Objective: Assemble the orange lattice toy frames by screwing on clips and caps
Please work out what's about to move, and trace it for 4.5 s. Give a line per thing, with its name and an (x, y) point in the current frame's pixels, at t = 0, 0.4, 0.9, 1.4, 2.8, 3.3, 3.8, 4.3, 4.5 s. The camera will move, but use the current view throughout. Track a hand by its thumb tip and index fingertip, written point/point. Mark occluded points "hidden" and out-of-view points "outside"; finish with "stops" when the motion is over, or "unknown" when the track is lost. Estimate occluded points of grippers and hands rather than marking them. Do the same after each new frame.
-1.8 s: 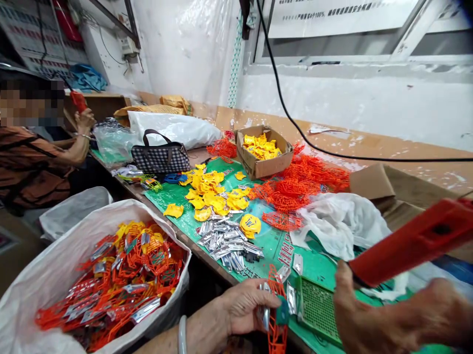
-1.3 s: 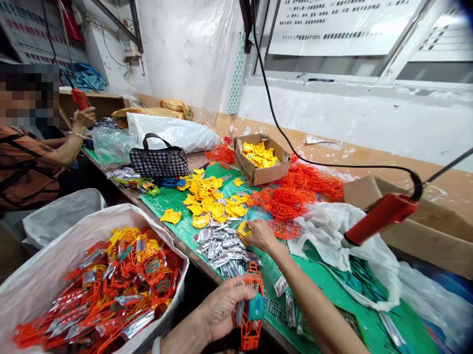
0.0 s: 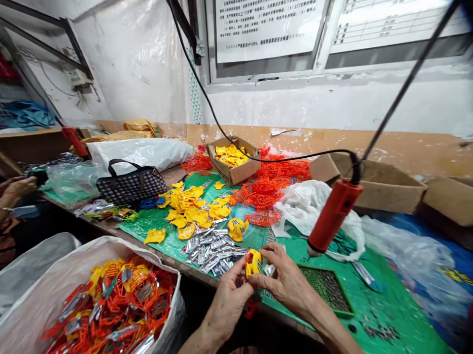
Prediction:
red electric screwdriver: (334, 215) (334, 215) (334, 215) (334, 215) (334, 215) (352, 203) (336, 216) (342, 236) (341, 236)
orange lattice toy frame with clips: (250, 290) (257, 320) (284, 332) (263, 322) outside outside outside outside outside
yellow printed plastic cap: (253, 263) (263, 295) (300, 330) (296, 330) (269, 321) (277, 321) (269, 309) (277, 313) (279, 318)
left hand: (261, 280)/(259, 252) (278, 321)/(274, 279) (275, 346)/(306, 320) (273, 348)/(295, 319) (282, 338)/(282, 341) (286, 329)/(292, 339) (278, 315)/(283, 325) (285, 317)/(290, 331) (287, 320)/(294, 334)
right hand: (251, 276)/(251, 257) (260, 328)/(253, 287) outside/(294, 296) outside/(292, 302) (276, 332)/(266, 306) (359, 209)/(366, 187) (305, 225)/(310, 212) (310, 243)/(313, 245) (310, 244)/(313, 244)

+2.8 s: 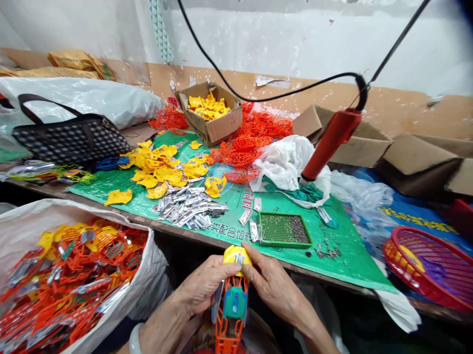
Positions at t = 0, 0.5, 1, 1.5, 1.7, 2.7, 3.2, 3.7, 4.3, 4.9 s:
red electric screwdriver: (330, 145) (328, 144) (310, 157) (312, 179) (310, 179) (330, 172) (302, 188) (301, 192) (282, 196) (314, 183)
orange lattice toy frame with clips: (233, 310) (240, 299) (240, 291) (247, 292) (248, 295) (249, 299) (247, 300) (247, 300) (247, 299) (248, 290)
yellow printed plastic cap: (236, 259) (244, 257) (238, 249) (245, 251) (247, 255) (246, 256) (245, 257) (245, 258) (245, 257) (245, 250)
left hand: (246, 269)/(247, 271) (251, 262)/(256, 268) (245, 253)/(250, 260) (252, 254)/(255, 263) (253, 256)/(259, 265) (252, 258)/(257, 265) (251, 257)/(257, 265) (252, 257)/(256, 263) (251, 257)/(256, 262) (252, 249)/(254, 263)
right hand: (242, 265)/(236, 248) (334, 151)/(343, 131) (278, 171)/(285, 159) (281, 191)/(284, 192) (281, 191)/(284, 192) (287, 192)/(293, 187) (257, 214)/(264, 209) (254, 219)/(258, 216) (244, 221)/(251, 219) (277, 198)/(281, 199)

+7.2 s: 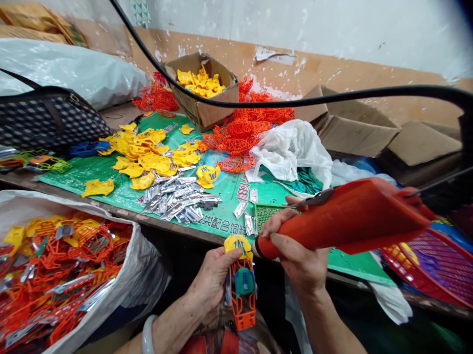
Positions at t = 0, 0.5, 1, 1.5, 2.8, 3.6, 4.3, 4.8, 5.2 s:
red electric screwdriver: (346, 217) (343, 218) (344, 184) (326, 184) (325, 180) (328, 206) (319, 213) (351, 200) (253, 180)
orange lattice toy frame with clips: (243, 289) (243, 289) (238, 293) (239, 287) (238, 286) (240, 288) (240, 286) (238, 282) (208, 283)
yellow printed plastic cap: (239, 248) (238, 248) (240, 251) (240, 247) (239, 247) (235, 246) (235, 246) (234, 245) (205, 245)
left hand: (247, 249)/(246, 255) (246, 248)/(247, 256) (246, 259)/(251, 261) (246, 256)/(246, 259) (238, 253)/(239, 258) (241, 259)/(242, 263) (244, 259)/(242, 263) (242, 259)/(242, 258) (217, 262)/(215, 253)
right hand: (270, 234)/(273, 231) (272, 231)/(280, 214) (290, 195)/(295, 196) (280, 192)/(285, 195) (280, 190)/(286, 192) (256, 227)/(263, 207) (247, 230)/(266, 200) (271, 228)/(284, 211) unknown

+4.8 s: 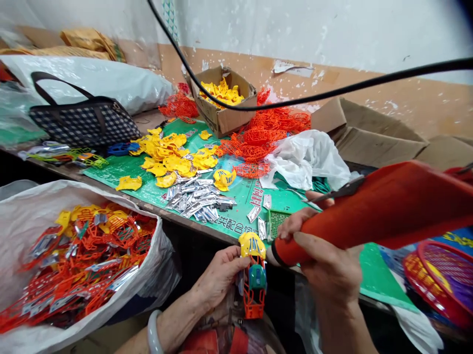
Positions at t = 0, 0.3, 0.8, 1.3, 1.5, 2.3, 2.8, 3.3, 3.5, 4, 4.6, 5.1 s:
red electric screwdriver: hidden hidden (33, 147) hidden hidden hidden (451, 151) (438, 139) (422, 101) stops
orange lattice toy frame with clips: (255, 282) (227, 278) (94, 244) (90, 228) hidden hidden hidden hidden hidden hidden hidden hidden
yellow printed plastic cap: (252, 246) (226, 242) (91, 223) (90, 215) hidden hidden hidden hidden hidden hidden hidden hidden
orange lattice toy frame: (251, 170) (251, 170) (251, 170) (251, 170) (251, 170) (254, 171) (253, 153) (249, 219) (244, 225) (238, 228) (237, 212) (234, 231)
teal plastic cap: hidden hidden hidden hidden hidden hidden hidden hidden hidden hidden (266, 214) (249, 233)
left hand: (259, 260)/(258, 260) (235, 260)/(233, 252) (106, 228)/(107, 226) (135, 219)/(133, 218) (129, 218)/(127, 221) (253, 170)/(251, 163) (249, 155)/(258, 137) (242, 217)/(234, 193) (236, 221)/(235, 201) (234, 225)/(233, 214) (239, 219)/(233, 225) (235, 223)/(240, 223)

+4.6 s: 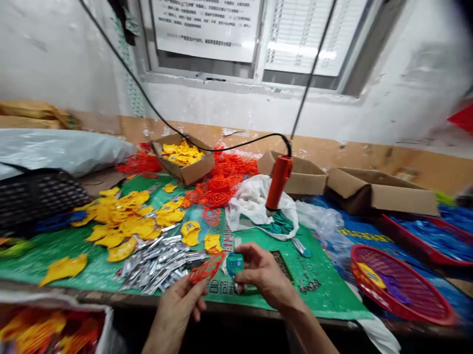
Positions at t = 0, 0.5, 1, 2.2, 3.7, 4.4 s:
orange lattice toy frame: (208, 269) (207, 295) (211, 308) (212, 303) (211, 302) (214, 305)
teal plastic cap: (235, 264) (223, 292) (227, 300) (234, 301) (225, 305) (225, 308)
left hand: (210, 278)/(205, 287) (205, 285)/(211, 283) (215, 292)/(218, 283) (216, 290)/(217, 284) (214, 295)/(220, 286) (228, 305)/(227, 289)
right hand: (228, 273)/(231, 253) (225, 302)/(212, 279) (228, 310)/(213, 284) (224, 319)/(226, 300) (220, 317)/(220, 296) (225, 320)/(222, 296)

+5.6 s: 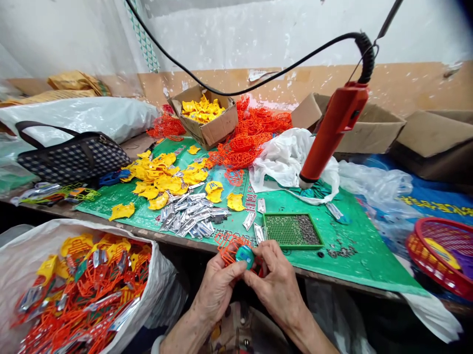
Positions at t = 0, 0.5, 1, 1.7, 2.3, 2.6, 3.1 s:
red electric screwdriver: (333, 134) (333, 134) (333, 134) (333, 134) (297, 136) (322, 173) (317, 178)
orange lattice toy frame: (236, 254) (240, 258) (243, 267) (245, 273) (254, 286) (261, 284) (262, 282)
teal plastic cap: (245, 257) (242, 257) (244, 263) (247, 268) (256, 281) (263, 279) (263, 276)
left hand: (247, 260)/(245, 245) (243, 259)/(242, 246) (246, 263)/(245, 251) (248, 269)/(251, 257) (258, 283)/(261, 277) (265, 279)/(270, 275) (266, 278)/(269, 272)

